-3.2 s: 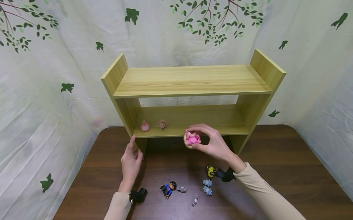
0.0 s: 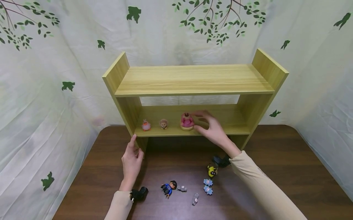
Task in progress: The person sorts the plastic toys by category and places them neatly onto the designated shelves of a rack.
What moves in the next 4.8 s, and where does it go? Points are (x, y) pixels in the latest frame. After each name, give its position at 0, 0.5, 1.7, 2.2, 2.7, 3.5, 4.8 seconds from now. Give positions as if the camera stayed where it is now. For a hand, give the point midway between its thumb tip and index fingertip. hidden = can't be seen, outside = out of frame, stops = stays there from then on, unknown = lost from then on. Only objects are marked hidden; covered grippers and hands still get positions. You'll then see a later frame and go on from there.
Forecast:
right hand: (188, 120) (195, 127) (201, 144) (201, 155) (202, 162) (205, 168) (202, 170)

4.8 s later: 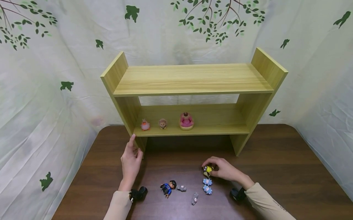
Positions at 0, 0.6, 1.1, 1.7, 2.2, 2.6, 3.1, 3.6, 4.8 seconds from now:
yellow minion toy: (208, 170) (206, 167) (205, 162) (205, 155) (205, 150) (206, 146) (206, 140) (207, 135) (207, 121)
right hand: (201, 169) (199, 166) (199, 162) (198, 156) (199, 150) (200, 145) (200, 138) (201, 131) (203, 118)

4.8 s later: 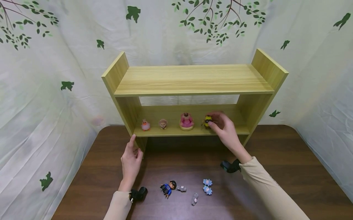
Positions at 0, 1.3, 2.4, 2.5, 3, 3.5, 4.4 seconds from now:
right hand: (203, 118) (204, 119) (212, 122) (213, 123) (211, 131) (199, 143) (178, 165)

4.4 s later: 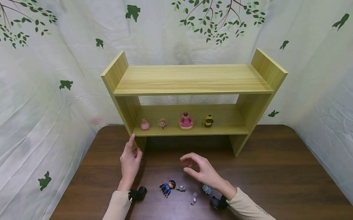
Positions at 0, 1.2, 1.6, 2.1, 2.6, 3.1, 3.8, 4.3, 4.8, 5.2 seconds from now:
black-haired figurine in blue: (168, 188) (167, 188) (166, 187) (165, 188) (167, 189) (176, 181) (185, 177) (187, 176) (189, 175) (192, 170)
right hand: (177, 165) (161, 187) (159, 188) (157, 190) (159, 189) (167, 180) (179, 175) (181, 176) (182, 173) (186, 169)

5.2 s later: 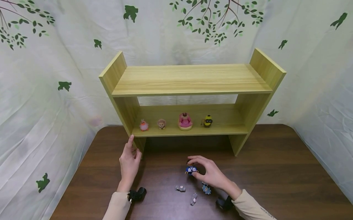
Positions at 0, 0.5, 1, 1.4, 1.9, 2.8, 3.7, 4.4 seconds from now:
black-haired figurine in blue: (191, 170) (198, 162) (206, 154) (209, 150) (215, 142) (226, 129) (227, 124) (228, 123)
right hand: (185, 169) (192, 161) (199, 153) (204, 148) (210, 140) (221, 127) (223, 122) (224, 120)

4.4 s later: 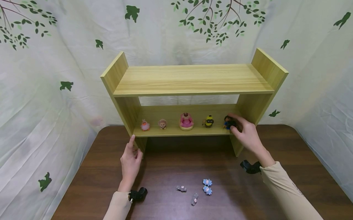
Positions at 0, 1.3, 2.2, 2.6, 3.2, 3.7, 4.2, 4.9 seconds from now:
right hand: (225, 120) (227, 122) (215, 143) (208, 156) (202, 170) (200, 177) (200, 181) (200, 182)

